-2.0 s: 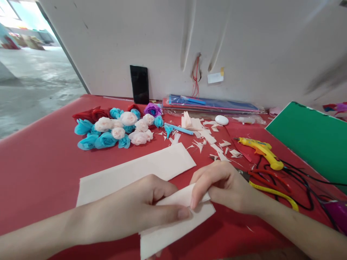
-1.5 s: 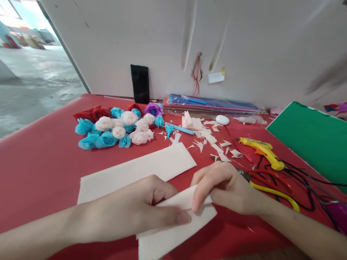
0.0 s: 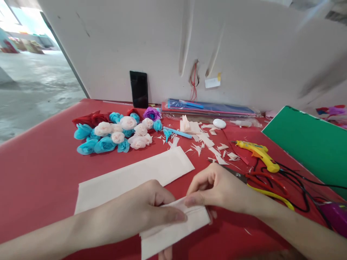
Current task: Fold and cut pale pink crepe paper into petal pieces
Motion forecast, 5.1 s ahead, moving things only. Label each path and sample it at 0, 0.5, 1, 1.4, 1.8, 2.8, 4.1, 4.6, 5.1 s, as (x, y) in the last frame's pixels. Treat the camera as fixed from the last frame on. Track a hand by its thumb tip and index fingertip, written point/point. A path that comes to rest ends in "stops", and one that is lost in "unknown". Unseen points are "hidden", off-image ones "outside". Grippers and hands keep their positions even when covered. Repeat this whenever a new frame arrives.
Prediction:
folded pale pink crepe paper: (175, 227) (183, 216) (176, 170) (168, 171) (172, 198) (172, 202) (136, 132) (140, 136) (145, 148)
left hand: (190, 218)/outside (187, 212)/(180, 248) (169, 159)/(160, 167) (181, 169)/(178, 184) (193, 197)/(184, 225) (188, 198)/(179, 223) (144, 127)/(147, 136) (150, 133)/(154, 143) (158, 145)/(160, 162)
right hand: (183, 208)/(187, 212) (190, 205)/(194, 203) (189, 174)/(192, 178) (180, 174)/(180, 179) (183, 198)/(183, 203) (279, 197)/(262, 181) unknown

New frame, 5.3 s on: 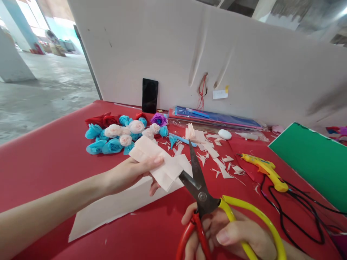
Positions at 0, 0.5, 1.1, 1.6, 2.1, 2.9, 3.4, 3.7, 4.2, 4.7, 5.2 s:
folded pale pink crepe paper: (156, 161) (156, 162) (157, 163) (157, 170) (158, 171) (166, 161) (167, 164) (167, 164) (168, 166) (170, 166) (171, 166)
scissors with red and yellow handles: (203, 197) (201, 202) (200, 208) (198, 214) (201, 215) (203, 210) (200, 213) (201, 212) (202, 212) stops
left hand: (169, 159)/(164, 184) (167, 163)/(162, 185) (167, 167)/(161, 184) (168, 179)/(163, 191) (167, 179)/(161, 193) (172, 168)/(166, 177) (174, 172)/(169, 179) (172, 172)/(170, 178) (174, 179)/(168, 188) (170, 173)/(169, 188) (169, 164)/(177, 170)
right hand: (220, 241)/(189, 229) (209, 225)/(195, 234) outside/(188, 241) outside/(184, 247) (204, 259)/(185, 243) (196, 231)/(191, 247) outside/(194, 250) (208, 254)/(194, 256) unknown

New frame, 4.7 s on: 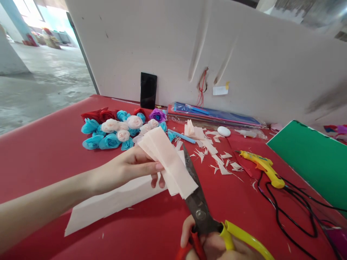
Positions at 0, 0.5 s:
left hand: (168, 169)/(167, 184) (167, 159)/(176, 166)

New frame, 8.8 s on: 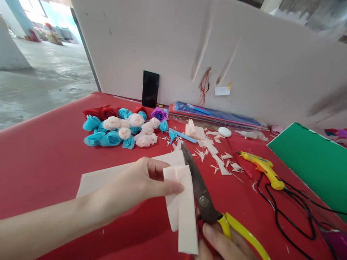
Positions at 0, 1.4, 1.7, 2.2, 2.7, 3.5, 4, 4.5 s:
folded pale pink crepe paper: (175, 199) (178, 179) (174, 160) (174, 155) (179, 158) (165, 147) stops
narrow folded pale pink crepe strip: (187, 211) (214, 165) (214, 169) (214, 171) (213, 171) (210, 172) (210, 173) (208, 174)
scissors with red and yellow handles: (204, 202) (210, 183) stops
left hand: (186, 186)/(181, 193) (174, 163)/(164, 159) (166, 150)/(163, 155) (167, 163)/(167, 152) (168, 187)/(185, 181) (172, 180)/(183, 176) unknown
right hand: (190, 239)/(177, 241) (212, 171)/(214, 186) (213, 174)/(215, 187) (212, 176)/(215, 191) (212, 177)/(214, 191) (210, 180)/(211, 191) (208, 178)/(208, 191) (208, 179)/(208, 192)

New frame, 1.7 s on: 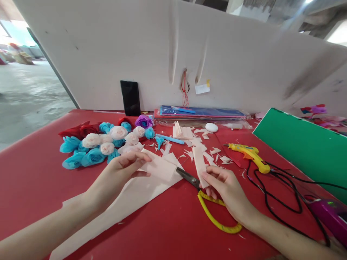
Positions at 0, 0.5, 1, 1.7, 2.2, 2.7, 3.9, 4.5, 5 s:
folded pale pink crepe paper: (159, 166) (161, 161) (164, 163) (150, 155) stops
narrow folded pale pink crepe strip: (201, 167) (200, 169) (200, 169) (197, 171) (197, 171) (196, 173) (195, 174) (194, 175) (212, 157)
blue crepe paper flower: (159, 142) (159, 142) (159, 142) (159, 142) (159, 142) (159, 142) (159, 142) (169, 144) (194, 164)
left hand: (149, 158)/(147, 163) (152, 170)/(154, 159) (155, 194)/(174, 185) (157, 188)/(171, 180) unknown
right hand: (199, 172)/(204, 184) (198, 174)/(204, 188) (198, 175)/(203, 188) (197, 178)/(200, 189) (195, 177)/(198, 189) (195, 178)/(198, 190) (195, 180)/(198, 193) (194, 181)/(199, 195) (211, 161)/(205, 161)

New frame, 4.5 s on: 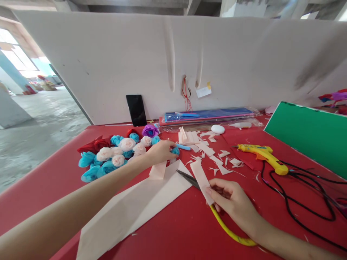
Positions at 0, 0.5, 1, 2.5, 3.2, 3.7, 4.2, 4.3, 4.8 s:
narrow folded pale pink crepe strip: (202, 182) (218, 162) (214, 166) (208, 174) (207, 174) (203, 179) (199, 182) (197, 185) (193, 195)
blue crepe paper flower: (176, 151) (198, 173) (198, 184) (113, 140) (115, 142) stops
left hand: (179, 151)/(178, 148) (206, 180)/(202, 167) (201, 173)/(205, 174) (123, 136)/(120, 137) (115, 132)/(117, 146) unknown
right hand: (202, 189)/(209, 203) (217, 167)/(211, 167) (213, 173)/(212, 176) (207, 178)/(205, 185) (207, 178)/(205, 186) (205, 185)/(211, 199) (200, 189)/(206, 203) (196, 193)/(200, 204) (193, 199)/(191, 210)

